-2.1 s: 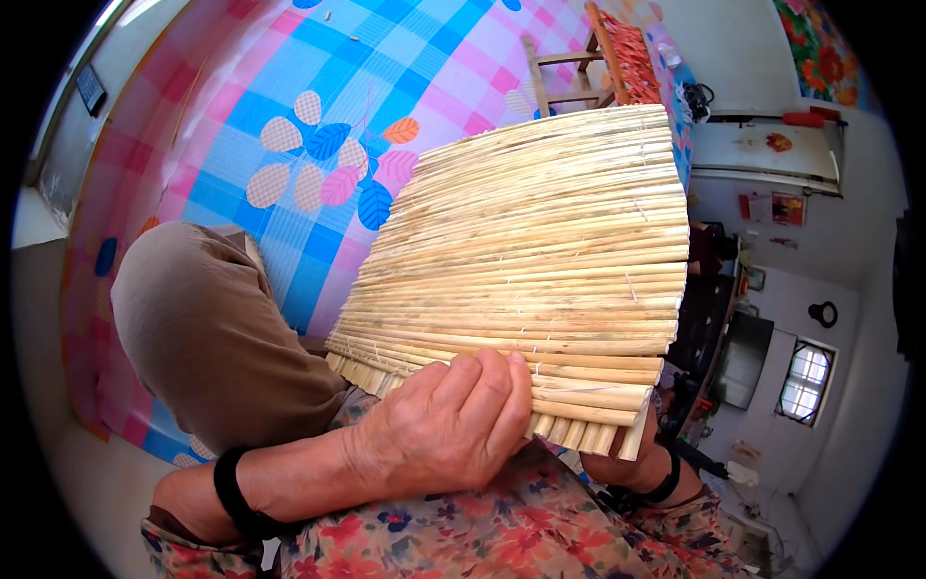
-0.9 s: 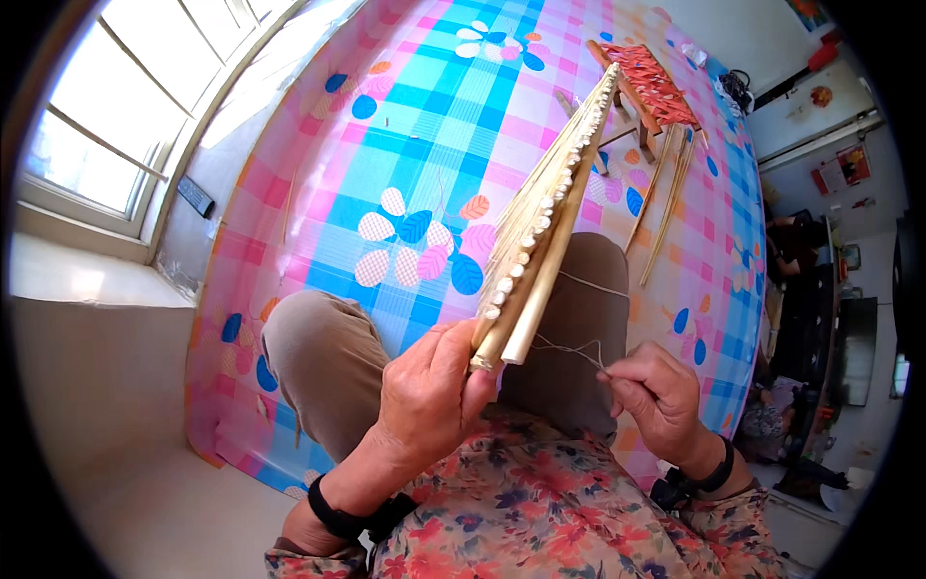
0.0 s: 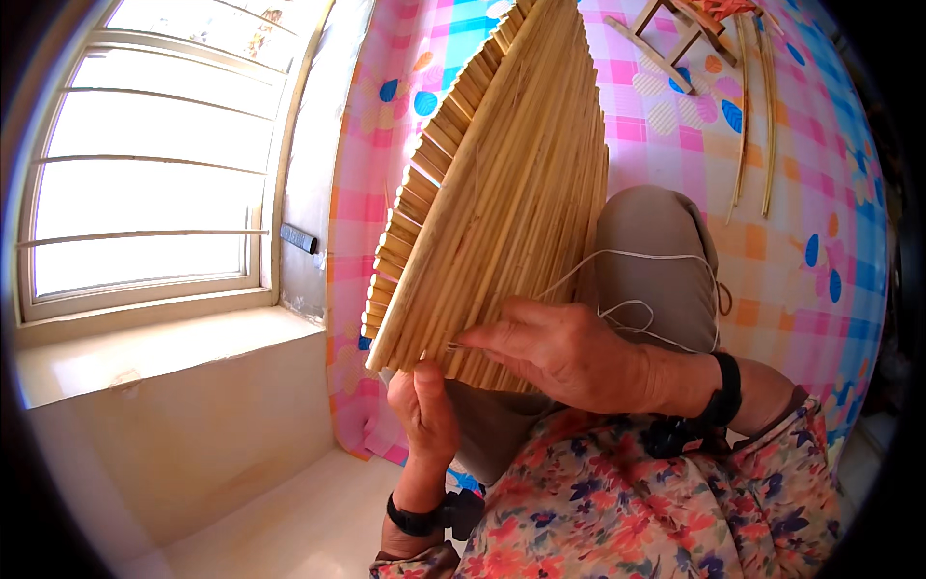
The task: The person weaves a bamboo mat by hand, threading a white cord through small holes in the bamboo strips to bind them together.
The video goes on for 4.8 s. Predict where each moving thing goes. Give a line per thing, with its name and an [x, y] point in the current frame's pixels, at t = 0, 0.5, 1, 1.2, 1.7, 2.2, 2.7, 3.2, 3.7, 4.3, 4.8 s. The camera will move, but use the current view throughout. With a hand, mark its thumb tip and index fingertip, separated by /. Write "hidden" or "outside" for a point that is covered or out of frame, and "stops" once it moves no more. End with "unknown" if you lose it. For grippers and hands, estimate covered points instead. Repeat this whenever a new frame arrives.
bamboo mat: [506, 210] [501, 211] [502, 209] [503, 206] [502, 207] [521, 209] [623, 228] [626, 241] [633, 239] [630, 233] [619, 231]
metal needle: [457, 345] [451, 344] [447, 341] [449, 342] [450, 342] [484, 354] hidden hidden hidden hidden hidden
left hand: [415, 367]/[440, 339] [406, 362]/[436, 351] [412, 359]/[440, 335] [412, 359]/[439, 335] [411, 361]/[440, 340] [458, 370]/[464, 339] [657, 393]/[626, 324] [663, 408]/[637, 336] [666, 406]/[647, 336] [665, 399]/[641, 334] [654, 395]/[632, 332]
right hand: [497, 364]/[475, 340] [483, 356]/[463, 336] [486, 361]/[462, 339] [487, 358]/[462, 337] [486, 358]/[463, 341] [517, 368]/[488, 350] [714, 371]/[678, 347] [710, 386]/[697, 357] [723, 394]/[709, 363] [707, 400]/[706, 363] [692, 379]/[678, 346]

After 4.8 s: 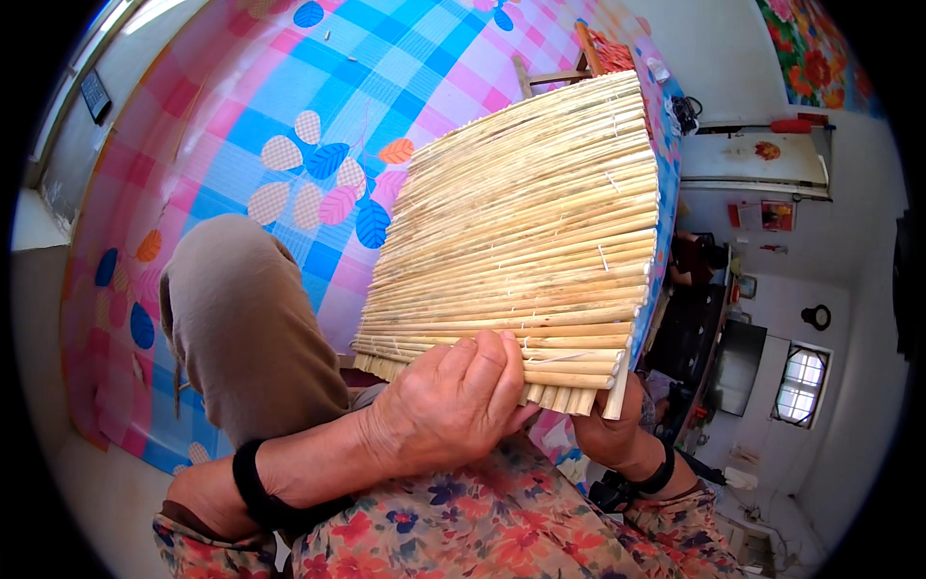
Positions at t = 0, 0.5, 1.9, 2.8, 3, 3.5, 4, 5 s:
bamboo mat: [521, 243] [516, 251] [510, 243] [505, 289] [470, 298] [459, 292] [452, 292] [474, 281]
metal needle: hidden hidden hidden [509, 363] [509, 363] [494, 398] [495, 391] [503, 358]
left hand: [521, 402]/[511, 342] [516, 397]/[506, 341] [512, 389]/[505, 330] [462, 395]/[485, 361] [442, 411]/[463, 378] [438, 417]/[459, 389] [439, 412]/[464, 378] [465, 392]/[479, 359]
right hand: [554, 389]/[547, 360] [575, 405]/[561, 394] [549, 389]/[549, 342] [643, 330]/[644, 314] [553, 388]/[549, 374] [520, 410]/[527, 403] [517, 405]/[519, 398] [627, 367]/[620, 366]

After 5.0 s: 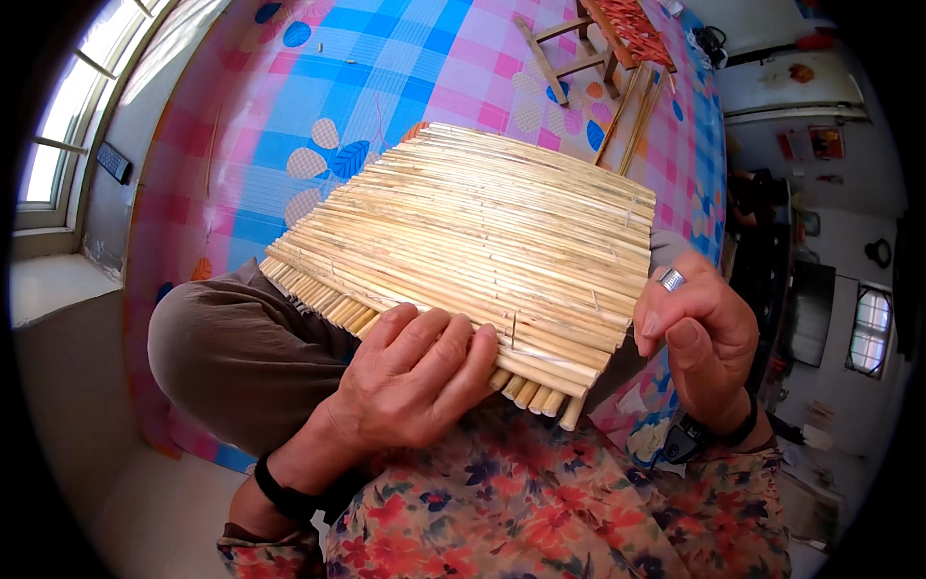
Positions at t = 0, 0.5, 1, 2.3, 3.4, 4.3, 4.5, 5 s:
bamboo mat: [475, 253] [567, 209] [577, 202] [581, 184] [543, 186] [516, 204] [508, 197] [494, 190]
metal needle: [514, 329] [575, 224] [567, 235] [555, 235] hidden hidden hidden hidden
white cord: hidden [576, 337] [555, 340] [539, 340] [578, 289] [549, 334] [545, 320] [543, 345]
left hand: [479, 366]/[486, 332] [539, 283]/[573, 250] [562, 289]/[571, 256] [543, 267]/[553, 246] [546, 333]/[551, 295] [510, 362]/[499, 331] [508, 354]/[497, 323] [476, 325]/[466, 299]
right hand: [642, 334]/[637, 331] [592, 297]/[591, 259] [579, 301]/[587, 265] [574, 309]/[568, 277] [589, 334]/[577, 293] [556, 371]/[529, 331] [551, 355]/[524, 318] [577, 367]/[570, 353]

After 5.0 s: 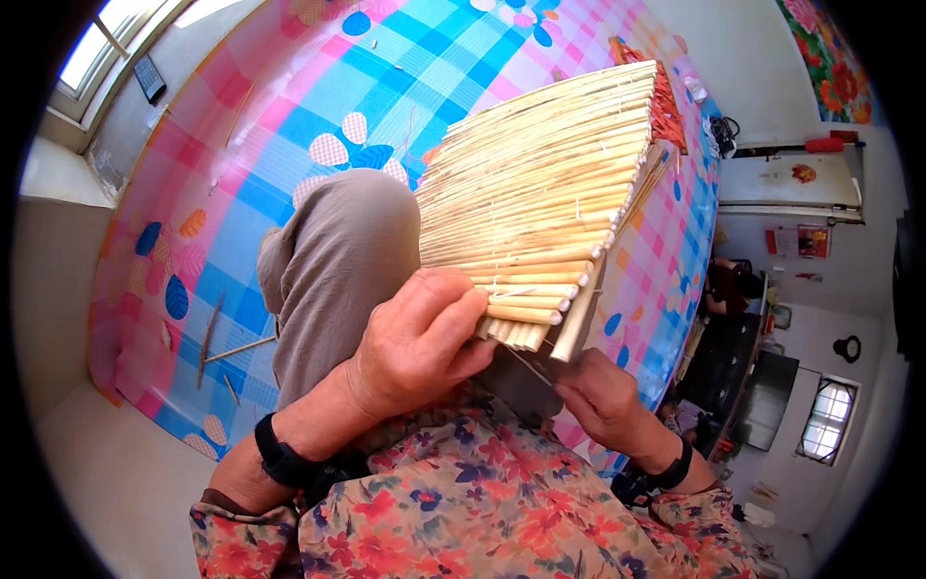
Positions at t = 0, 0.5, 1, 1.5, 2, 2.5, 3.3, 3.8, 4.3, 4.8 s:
bamboo mat: [528, 203] [544, 215] [531, 219] [531, 217] [527, 215] [526, 218] [522, 154] [547, 81] [517, 26] [491, 1]
metal needle: hidden [647, 344] [635, 346] [644, 343] [645, 345] [647, 345] [650, 288] [527, 154] [486, 27] outside
white cord: [532, 369] [567, 388] [607, 394] [610, 392] [612, 397] [608, 395] [558, 360] [531, 285] [490, 50] [440, 17]
left hand: [479, 331]/[484, 297] [528, 346]/[526, 315] [517, 363]/[515, 340] [519, 342]/[524, 327] [524, 347]/[522, 340] [520, 338]/[517, 332] [512, 329]/[529, 258] [439, 192]/[447, 126] [412, 55]/outside [367, 35]/outside
right hand: [563, 394]/[558, 379] [636, 375]/[622, 370] [626, 378]/[615, 376] [641, 366]/[622, 368] [637, 370]/[624, 371] [644, 368]/[630, 370] [649, 309]/[633, 321] [541, 184]/[522, 177] [513, 70]/[503, 29] [448, 29]/outside

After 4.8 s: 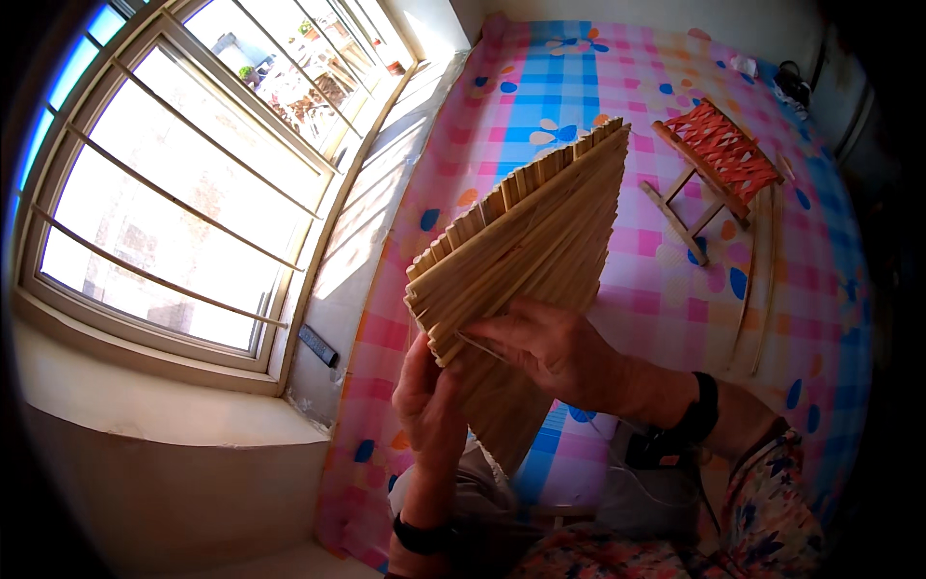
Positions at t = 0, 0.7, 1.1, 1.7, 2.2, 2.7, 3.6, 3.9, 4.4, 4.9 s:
bamboo mat: [521, 268] [521, 271] [520, 273] [620, 368] [632, 399] [628, 400] stops
white cord: [485, 349] [474, 348] [478, 353] [645, 496] hidden hidden hidden hidden hidden hidden
right hand: [496, 351]/[468, 323] [485, 348]/[463, 325] [500, 352]/[471, 330] [665, 474]/[656, 450] [677, 518]/[675, 478] [664, 545]/[655, 505] [664, 529]/[668, 481] [670, 529]/[665, 484] [684, 525]/[681, 482] [678, 519]/[673, 480]

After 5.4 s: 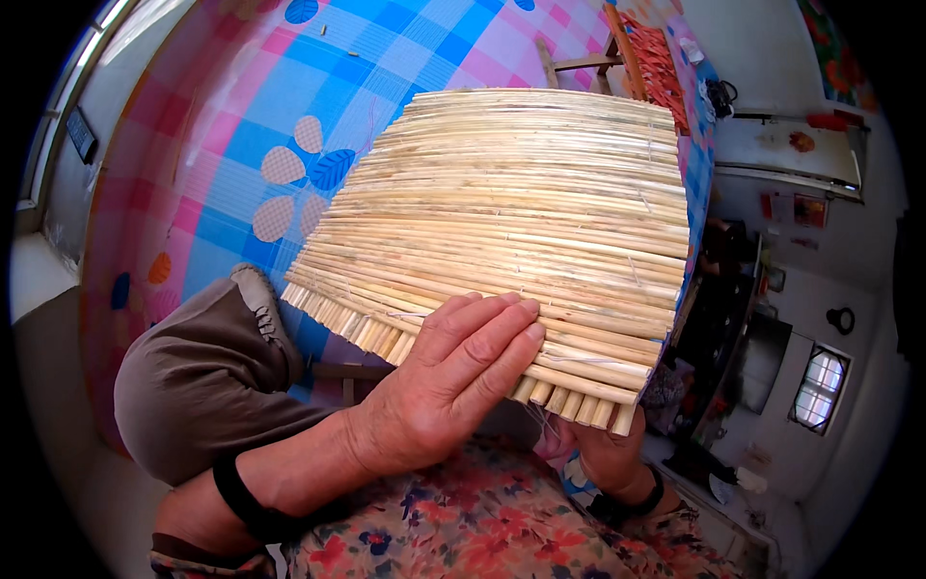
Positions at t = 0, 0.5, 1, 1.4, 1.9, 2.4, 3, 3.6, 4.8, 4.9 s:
bamboo mat: [512, 243] [508, 238] [507, 238] [505, 237] [506, 237] [507, 230] [503, 219] [449, 214] [378, 285] [385, 303]
metal needle: hidden hidden hidden hidden hidden hidden [541, 278] [557, 223] [509, 225] [629, 53]
white cord: hidden hidden hidden hidden hidden [533, 394] [535, 398] [564, 390] [581, 455] [568, 225]
left hand: [499, 374]/[536, 330] [497, 372]/[536, 329] [498, 372]/[533, 330] [496, 370]/[531, 327] [498, 365]/[534, 328] [500, 353]/[538, 315] [492, 334]/[540, 288] [473, 280]/[519, 242] [461, 373]/[476, 341] [454, 372]/[468, 333]
right hand: [559, 422]/[550, 407] [551, 415]/[583, 364] [564, 416]/[582, 363] [544, 402]/[577, 351] [557, 399]/[563, 356] [560, 382]/[547, 361] [605, 339]/[563, 303] [550, 489]/[519, 461] [537, 208]/[520, 239] [688, 63]/[661, 78]

